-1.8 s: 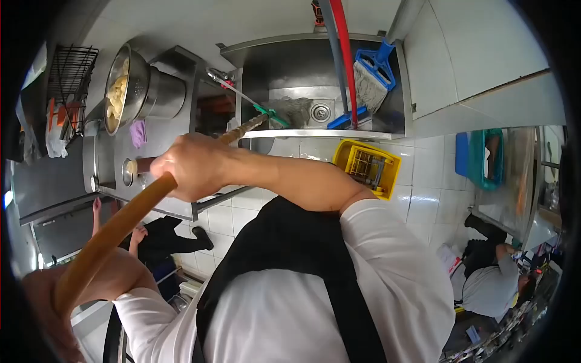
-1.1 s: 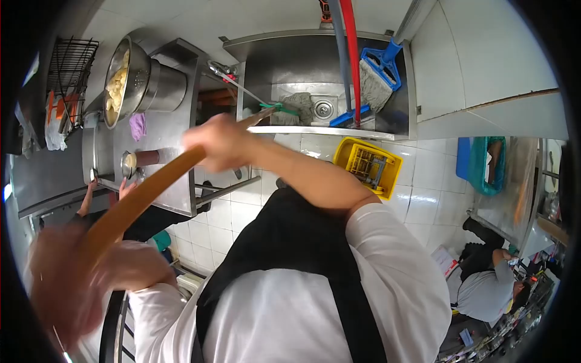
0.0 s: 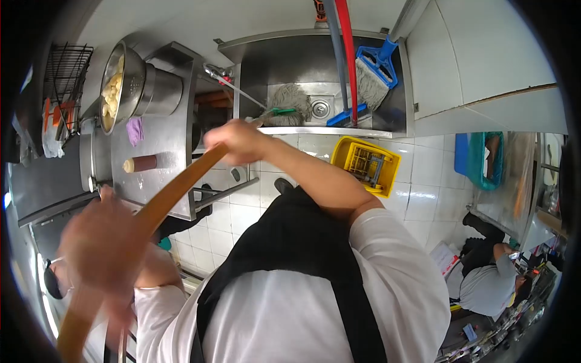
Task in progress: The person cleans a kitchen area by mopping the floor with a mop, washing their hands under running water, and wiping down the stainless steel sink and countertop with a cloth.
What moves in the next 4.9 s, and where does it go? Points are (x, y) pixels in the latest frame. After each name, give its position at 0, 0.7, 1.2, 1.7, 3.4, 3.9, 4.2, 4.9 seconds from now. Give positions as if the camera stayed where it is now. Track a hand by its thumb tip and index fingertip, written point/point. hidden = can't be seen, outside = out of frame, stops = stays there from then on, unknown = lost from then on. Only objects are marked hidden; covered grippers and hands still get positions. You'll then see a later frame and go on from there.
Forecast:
wooden-handled mop with green clamp: (216, 152) (215, 144) (200, 162) (176, 179) (203, 150) (172, 191) (205, 154) (177, 165)
left hand: (142, 312)/(141, 282) (92, 232)/(117, 223) (88, 297)/(93, 279) (70, 342)/(62, 331) (75, 294)/(73, 276) unknown
right hand: (213, 152)/(218, 150) (204, 146)/(214, 142) (196, 166)/(203, 160) (183, 174)/(192, 170) (205, 156)/(212, 151) (175, 202)/(184, 187) (204, 162)/(213, 156) (183, 167)/(190, 163)

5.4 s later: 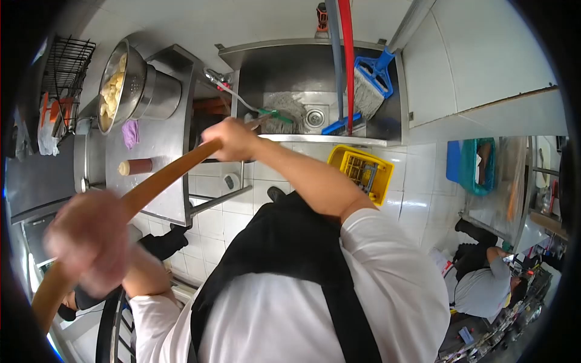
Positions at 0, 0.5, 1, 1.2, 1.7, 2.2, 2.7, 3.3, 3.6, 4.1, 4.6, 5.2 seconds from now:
wooden-handled mop with green clamp: (211, 147) (210, 151) (206, 152) (164, 208) (193, 172) (213, 153) (220, 151) (215, 150) (188, 190) (177, 202) (178, 177) (183, 166)
left hand: (88, 257)/(92, 253) (121, 266)/(121, 262) (95, 260)/(110, 257) unknown
right hand: (207, 150)/(215, 147) (212, 149)/(218, 146) (204, 150)/(216, 148) (169, 213)/(176, 201) (193, 174)/(201, 169) (211, 152)/(219, 149) (219, 144)/(230, 143) (216, 144)/(223, 143) (191, 199)/(197, 188) (183, 213)/(189, 200) (179, 181)/(189, 177) (184, 169)/(193, 166)

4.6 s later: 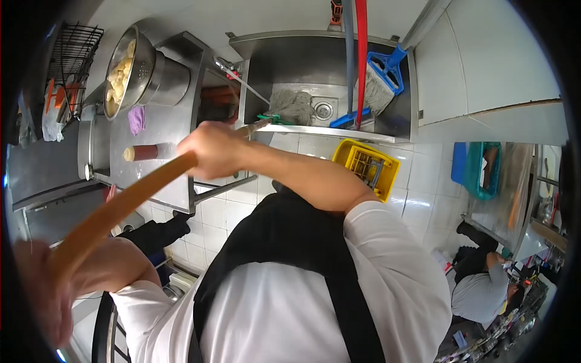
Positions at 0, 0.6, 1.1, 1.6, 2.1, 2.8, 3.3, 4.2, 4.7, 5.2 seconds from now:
wooden-handled mop with green clamp: (186, 162) (192, 151) (199, 138) (198, 147) (206, 136) (169, 197) (187, 159) (226, 127) (219, 121) (218, 130)
right hand: (186, 167)/(196, 164) (192, 156)/(201, 152) (196, 143)/(210, 139) (204, 151)/(213, 148) (209, 142)/(213, 137) (172, 214)/(183, 199) (192, 167)/(200, 160) (222, 124)/(232, 124) (219, 122)/(229, 123) (216, 136)/(223, 132)

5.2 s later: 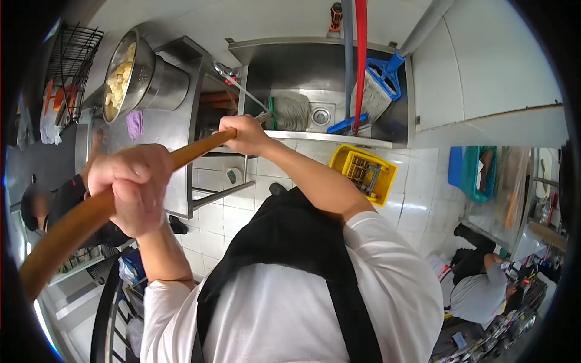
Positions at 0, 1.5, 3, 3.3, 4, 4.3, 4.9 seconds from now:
wooden-handled mop with green clamp: (221, 137) (187, 171) (173, 193) (222, 151) (215, 146) (216, 141) (224, 127)
left hand: (113, 197)/(132, 193) (108, 284)/(103, 274) (80, 354)/(84, 336) (157, 231)/(152, 224) (139, 207)/(135, 214) (71, 209)/(73, 221) (149, 156)/(151, 151)
right hand: (217, 142)/(224, 139) (185, 162)/(195, 160) (178, 197)/(184, 188) (215, 151)/(224, 149) (213, 149)/(222, 144) (211, 148)/(218, 145) (220, 125)/(229, 126)

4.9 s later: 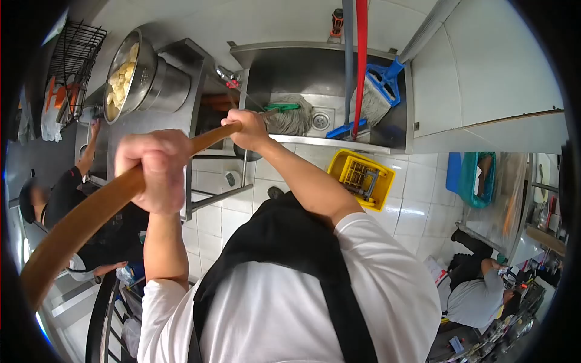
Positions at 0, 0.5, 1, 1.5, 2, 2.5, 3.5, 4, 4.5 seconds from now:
wooden-handled mop with green clamp: (225, 131) (220, 132) (210, 153) (206, 157) (244, 123) (198, 124) hidden hidden hidden
left hand: (152, 159)/(154, 154) (113, 183)/(129, 172) (100, 330)/(93, 320) (81, 308)/(91, 290) (112, 152)/(136, 142) (105, 91)/(98, 95) unknown
right hand: (221, 128)/(229, 129) (214, 138)/(220, 134) (206, 162)/(216, 156) (205, 152)/(207, 153) (253, 133)/(259, 105) (488, 142)/(524, 153) unknown

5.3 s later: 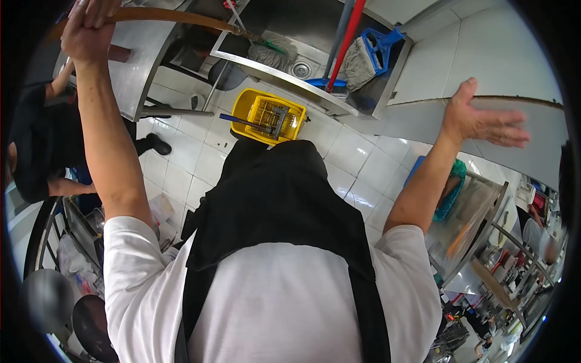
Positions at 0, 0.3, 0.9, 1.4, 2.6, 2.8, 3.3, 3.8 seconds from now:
wooden-handled mop with green clamp: (186, 17) (199, 14) outside outside outside outside (184, 43) (196, 37)
right hand: (467, 79)/(521, 116) (466, 79)/(521, 114) (472, 77)/(525, 114) (473, 68)/(523, 124) (447, 54)/(505, 112) (292, 25)/(323, 11) (205, 46)/(209, 42) (194, 41)/(197, 34)

